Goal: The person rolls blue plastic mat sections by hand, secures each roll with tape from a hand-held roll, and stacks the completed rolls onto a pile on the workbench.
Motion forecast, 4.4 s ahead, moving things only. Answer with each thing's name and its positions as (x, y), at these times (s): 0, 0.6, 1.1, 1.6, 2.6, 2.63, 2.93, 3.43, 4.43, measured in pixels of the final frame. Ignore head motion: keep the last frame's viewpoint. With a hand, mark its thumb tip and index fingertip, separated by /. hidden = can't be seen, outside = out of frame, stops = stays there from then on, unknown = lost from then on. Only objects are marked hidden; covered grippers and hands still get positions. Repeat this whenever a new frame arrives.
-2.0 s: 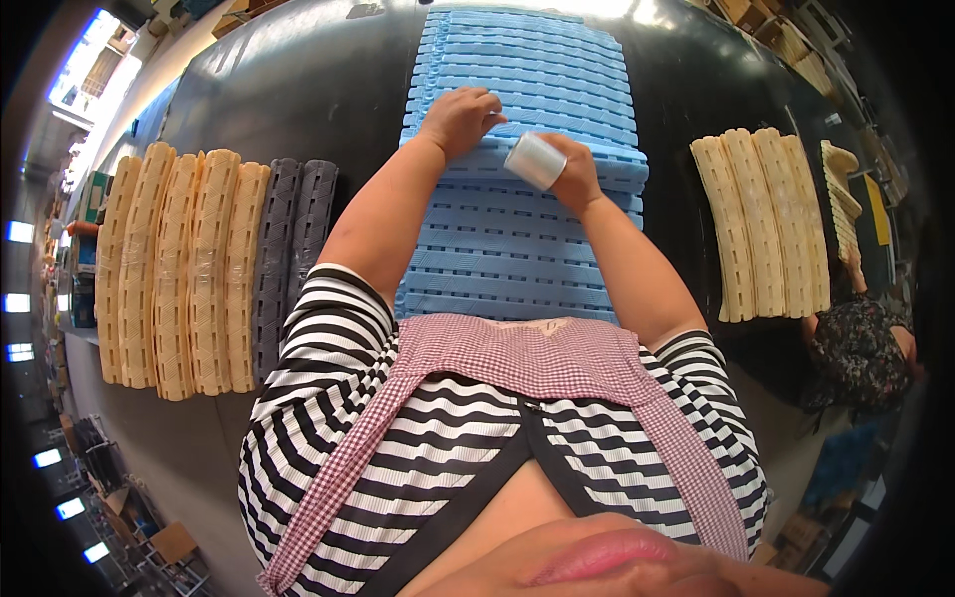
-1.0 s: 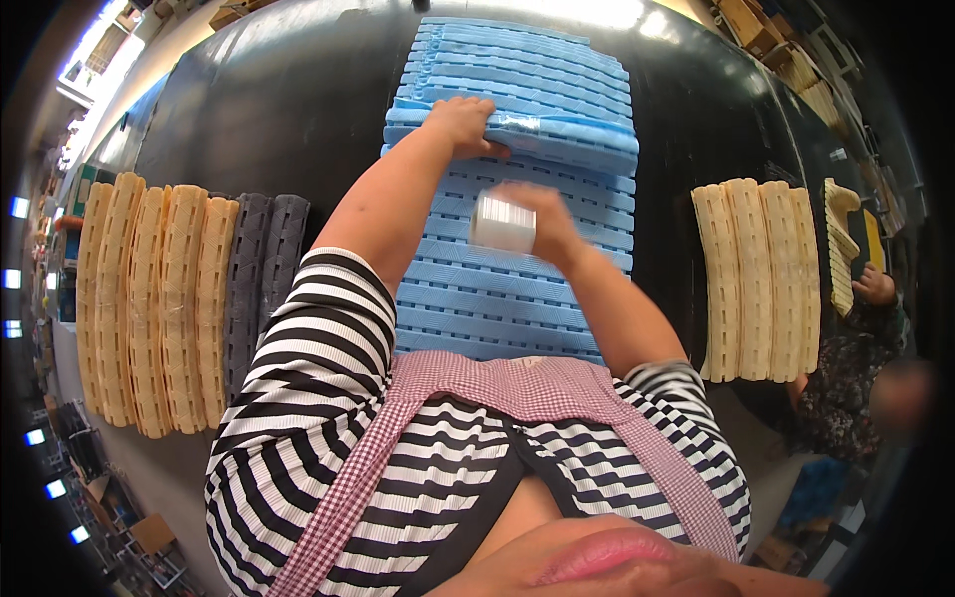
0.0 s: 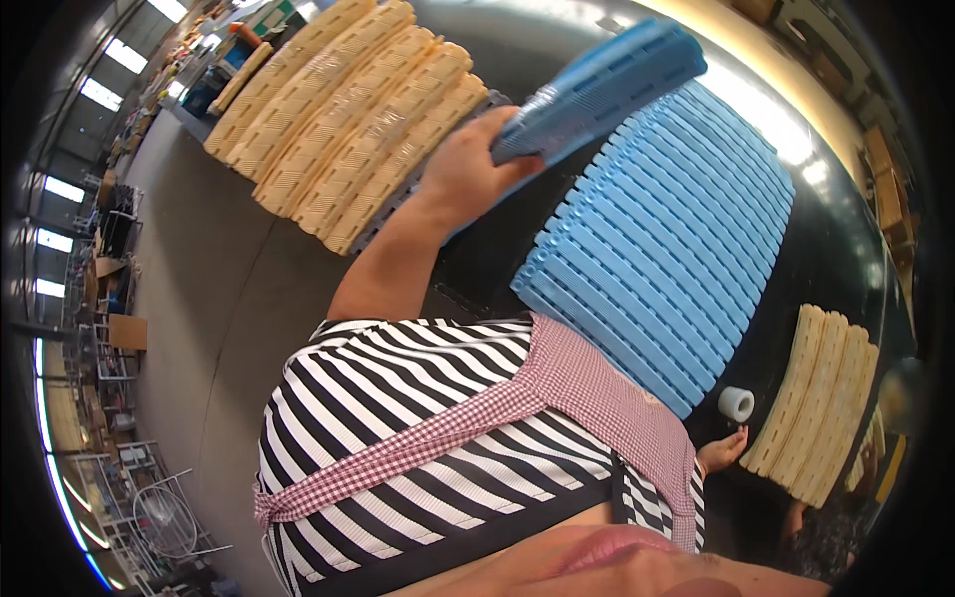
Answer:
blue plastic mat: (575, 107) (208, 104) (238, 93) (242, 103) (325, 22) stops
left hand: (498, 169)/(472, 124) (269, 96)/(231, 89) (267, 90)/(237, 96) (271, 109)/(249, 97) (282, 97)/(255, 91) (283, 97)/(256, 90) (296, 86)/(264, 74) (551, 268)/(555, 206) (573, 284)/(578, 239)
right hand: (752, 406)/(755, 398) (748, 396)/(750, 395) (744, 395)/(744, 395) (742, 393)/(741, 394) (736, 388)/(736, 392) stops

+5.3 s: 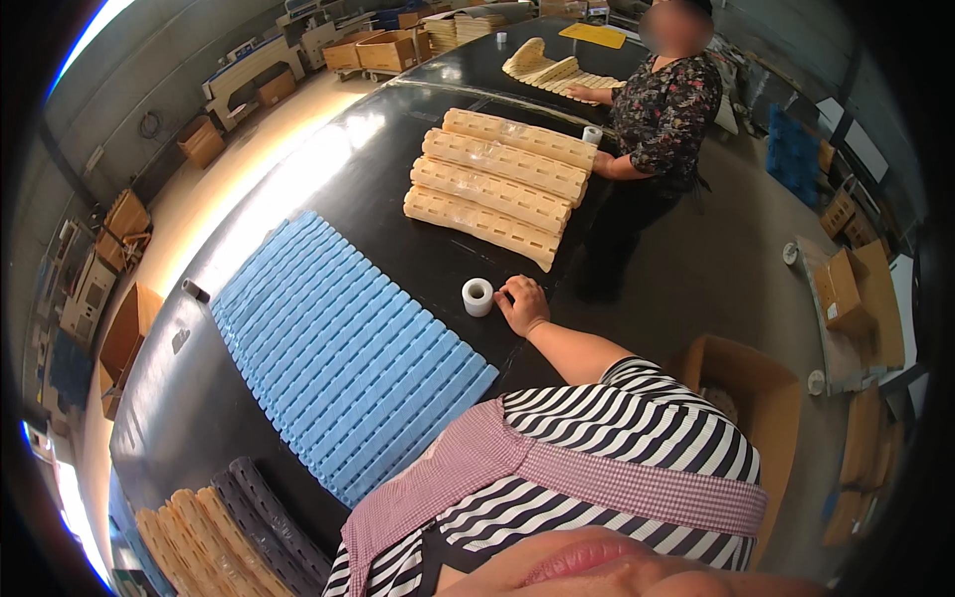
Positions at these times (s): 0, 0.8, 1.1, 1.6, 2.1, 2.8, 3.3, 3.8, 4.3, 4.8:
blue plastic mat: (337, 346) (337, 346) (337, 346) (337, 346) (337, 346) (353, 372) (317, 349) (226, 275) (247, 352) (315, 363)
left hand: (358, 450)/(327, 435) (352, 452)/(325, 438) (350, 453)/(326, 439) (316, 470)/(293, 456) (317, 492)/(312, 483) (349, 477)/(330, 477) (287, 451)/(304, 440) (117, 333)/(123, 311) unknown
right hand: (496, 295)/(504, 293) (492, 296)/(500, 294) (495, 294)/(504, 292) (494, 293)/(503, 292) (480, 354)/(471, 336) (471, 354)/(467, 340) (386, 255)/(372, 262) (317, 86)/(298, 88) outside (354, 335)/(338, 324)

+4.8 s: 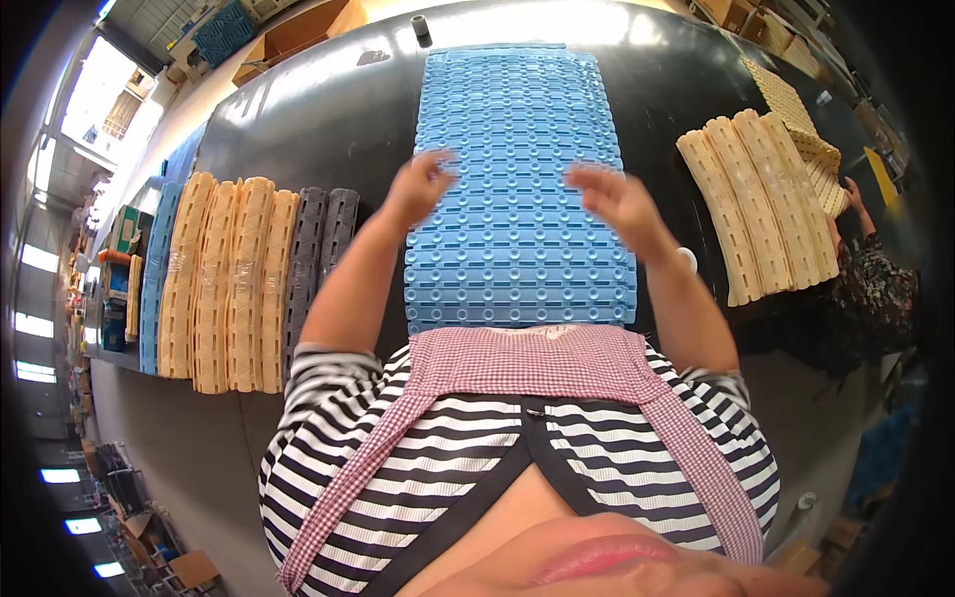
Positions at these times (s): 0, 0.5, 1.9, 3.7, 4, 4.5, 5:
blue plastic mat: (518, 179) (520, 181) (510, 239) (497, 209) (505, 170) (499, 157) (506, 152)
left hand: (440, 179)/(439, 161) (464, 341)/(477, 306) (457, 312)/(465, 294) (484, 289)/(477, 251) (500, 185)/(477, 150) (492, 175)/(488, 149) (481, 184)/(481, 146)
right hand: (580, 193)/(569, 168) (578, 336)/(574, 302) (575, 308)/(570, 293) (572, 280)/(576, 241) (562, 186)/(571, 154) (550, 212)/(554, 174) (540, 176)/(540, 145)

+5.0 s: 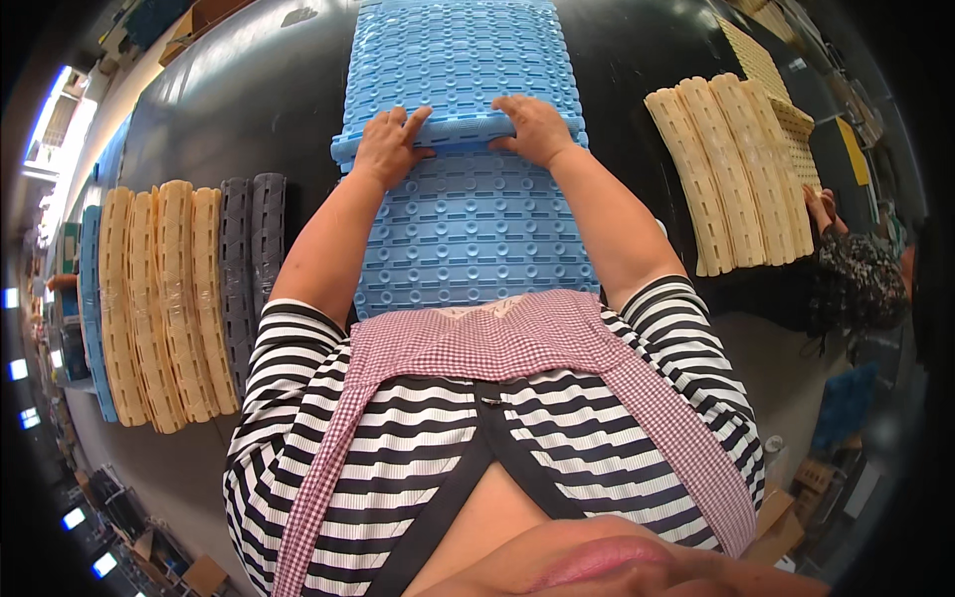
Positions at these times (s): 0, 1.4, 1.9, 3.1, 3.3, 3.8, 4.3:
roll of clear tape: (661, 228) (661, 228) (661, 228) (661, 228) (661, 228) (642, 240) (525, 225)
blue plastic mat: (460, 116) (464, 124) (483, 171) (470, 196) (479, 201) (480, 202) (478, 230)
left hand: (431, 152)/(430, 110) (478, 172)/(461, 111) (471, 193)/(471, 162) (502, 222)/(495, 174) (486, 223)/(484, 175) (476, 221)/(486, 182) (474, 252)/(482, 201)
right hand: (498, 142)/(498, 107) (491, 147)/(493, 92) (536, 187)/(523, 160) (529, 169)/(531, 149) (612, 148)/(615, 130) (660, 233)/(648, 218) (520, 208)/(507, 194)

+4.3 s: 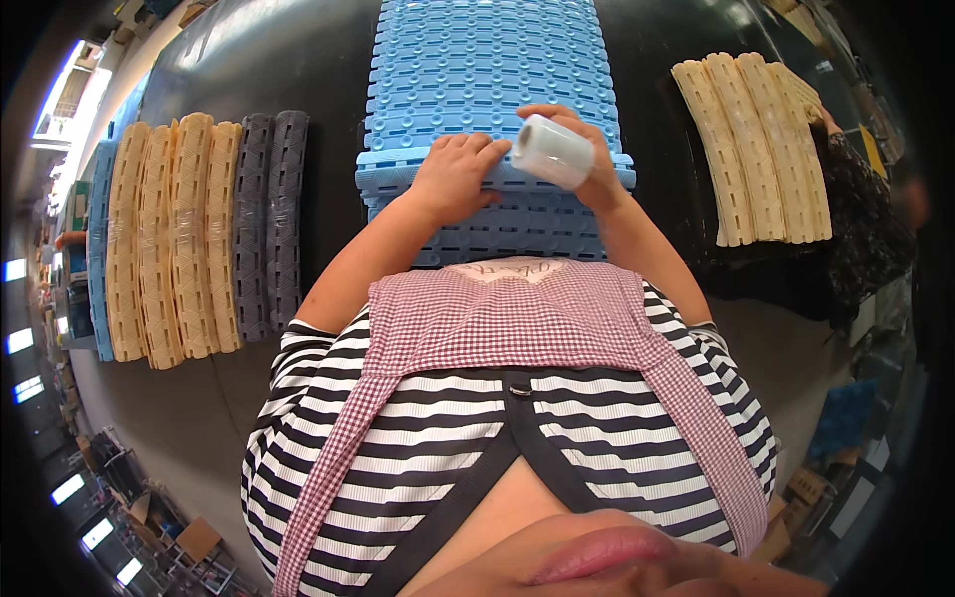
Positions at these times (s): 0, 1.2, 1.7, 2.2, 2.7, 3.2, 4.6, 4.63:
roll of clear tape: (552, 152) (503, 135) (493, 159) (488, 22) (511, 187) (495, 35) (676, 211) (676, 211)
blue plastic mat: (500, 170) (490, 161) (500, 104) (484, 60) (494, 127) (486, 68) (70, 207) (69, 220)
left hand: (495, 192)/(506, 141) (470, 176)/(466, 137) (471, 121)/(474, 77) (462, 77)/(467, 38) (475, 129)/(471, 102) (467, 86)/(473, 59) (90, 183)/(59, 191) (85, 204)/(57, 210)
right hand: (545, 143)/(532, 129) (501, 135)/(504, 89) (492, 154)/(486, 121) (491, 28)/(485, 30) (506, 192)/(499, 157) (491, 44)/(490, 34) (684, 210)/(679, 208) (685, 209)/(679, 206)

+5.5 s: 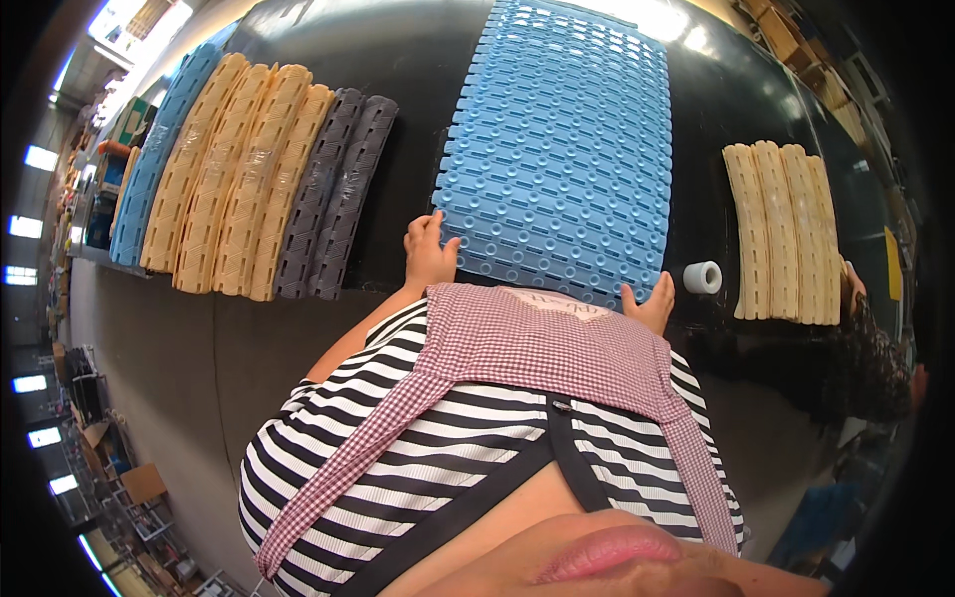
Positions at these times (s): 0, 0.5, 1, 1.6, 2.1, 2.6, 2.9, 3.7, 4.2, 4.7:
blue plastic mat: (560, 142) (560, 155) (565, 151) (559, 172) (559, 170) (562, 161) (563, 158) (568, 121) (571, 126) (567, 217)
left hand: (455, 241)/(436, 213) (447, 246)/(439, 236) (472, 176)/(482, 172) (487, 244)/(499, 230) (499, 223)/(496, 214) (503, 198)/(502, 188) (506, 207)/(508, 186) (568, 103)/(553, 94) (561, 147)/(556, 120) (574, 241)/(569, 190)
right hand: (627, 287)/(664, 271) (626, 293)/(656, 264) (615, 270)/(623, 243) (592, 278)/(592, 258) (597, 255)/(606, 247) (612, 237)/(616, 225) (605, 248)/(612, 223) (596, 171)/(612, 144) (608, 156)/(617, 133) (605, 244)/(616, 201)

